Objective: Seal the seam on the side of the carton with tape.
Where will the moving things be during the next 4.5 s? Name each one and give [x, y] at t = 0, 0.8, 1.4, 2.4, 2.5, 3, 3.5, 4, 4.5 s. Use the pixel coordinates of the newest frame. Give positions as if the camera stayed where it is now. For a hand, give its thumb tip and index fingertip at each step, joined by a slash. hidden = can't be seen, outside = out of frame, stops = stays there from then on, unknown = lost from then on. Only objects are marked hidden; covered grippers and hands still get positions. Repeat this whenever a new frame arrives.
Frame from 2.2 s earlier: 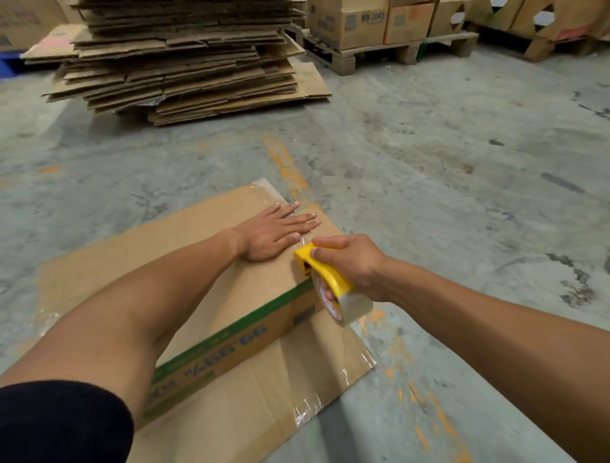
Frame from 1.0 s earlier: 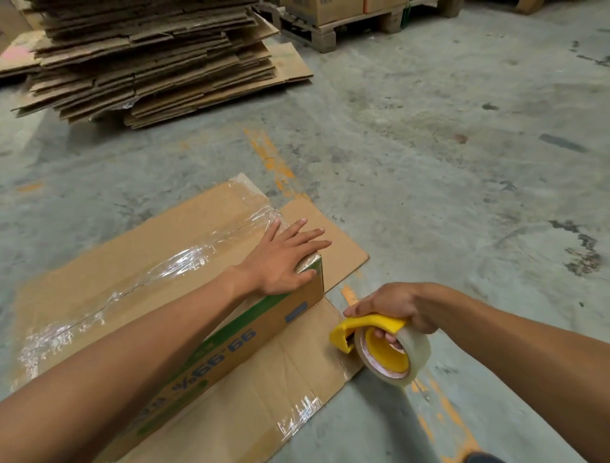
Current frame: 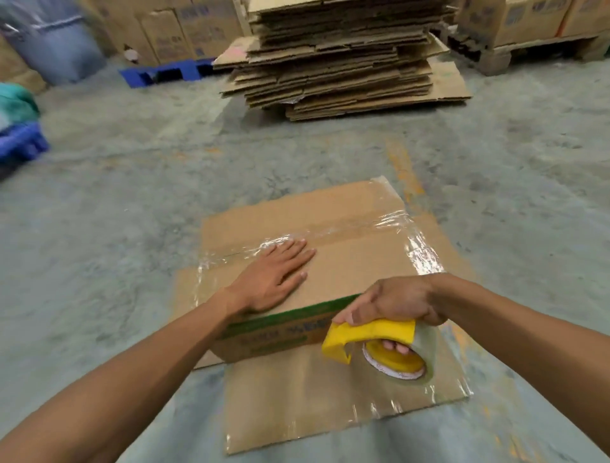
brown carton with green stripe: [315, 282] [386, 280] [429, 270] stops
yellow tape dispenser with clear tape roll: [383, 347] [345, 252] [442, 252] [408, 315] [395, 305] [354, 277] [351, 277] [354, 280] [353, 282]
left hand: [304, 272]/[314, 246] [339, 303]/[341, 278] [348, 207]/[374, 245] [300, 226]/[302, 229] [310, 217]/[312, 220] [310, 205]/[310, 212] [309, 211]/[309, 216] [308, 224]/[311, 217] [291, 194]/[313, 204]
right hand: [349, 315]/[334, 319] [318, 216]/[301, 220] [432, 201]/[393, 198] [393, 271]/[377, 260] [380, 266]/[367, 253] [338, 243]/[333, 235] [336, 245]/[329, 237] [336, 247]/[329, 239] [334, 250]/[328, 241]

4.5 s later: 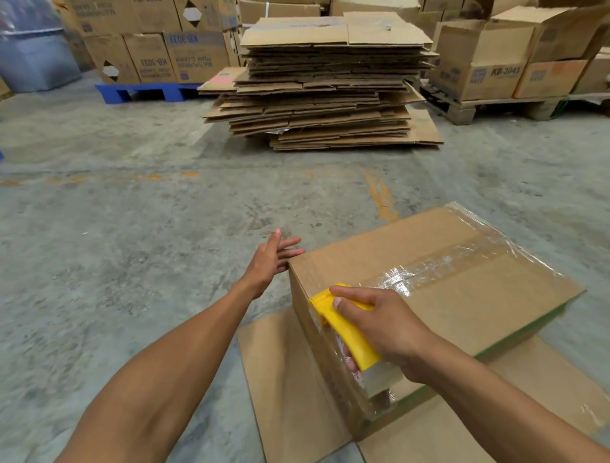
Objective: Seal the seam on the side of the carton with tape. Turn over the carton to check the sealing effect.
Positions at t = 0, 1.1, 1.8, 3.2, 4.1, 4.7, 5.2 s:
brown carton with green stripe: [429, 320] [433, 329] [430, 329] [421, 303] [417, 295] [376, 290] [378, 290]
yellow tape dispenser with clear tape roll: [351, 336] outside outside [406, 429] outside outside outside
left hand: [279, 230]/[301, 240] [305, 285]/[321, 268] [348, 356]/[373, 333] [357, 322]/[357, 275] [356, 347]/[368, 305] [281, 307]/[281, 270] [288, 291]/[277, 266]
right hand: [331, 298]/[323, 287] [415, 423]/[395, 396] [414, 432]/[398, 407] [398, 389]/[383, 367] [347, 457]/[332, 437] outside [369, 276]/[352, 261]

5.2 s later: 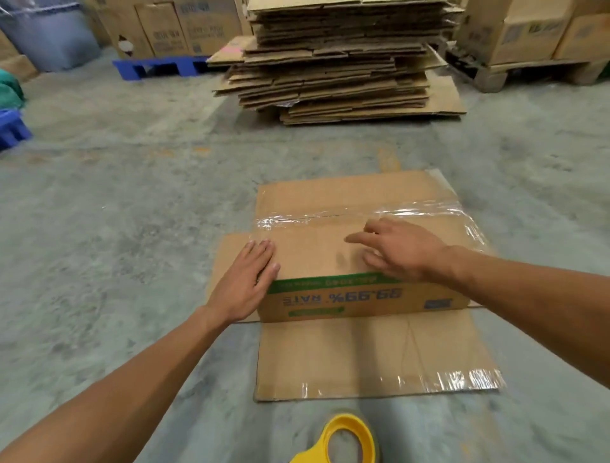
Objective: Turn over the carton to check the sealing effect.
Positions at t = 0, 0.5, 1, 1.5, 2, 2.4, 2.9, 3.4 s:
brown carton with green stripe: [362, 263] [361, 251] [350, 224] [324, 175] [325, 183] [329, 182] [308, 117] [327, 213]
left hand: [278, 263]/[271, 240] [280, 222]/[256, 210] [259, 197]/[232, 181] [227, 191]/[181, 164] [132, 126]/[176, 139] [192, 146]/[202, 148] [194, 179]/[168, 139] [240, 256]/[196, 217]
right hand: [359, 250]/[345, 235] [433, 203]/[444, 191] [431, 170]/[447, 148] [444, 133]/[476, 110] [538, 60]/[467, 102] [469, 114]/[460, 115] [440, 140]/[491, 66] [416, 239]/[460, 180]

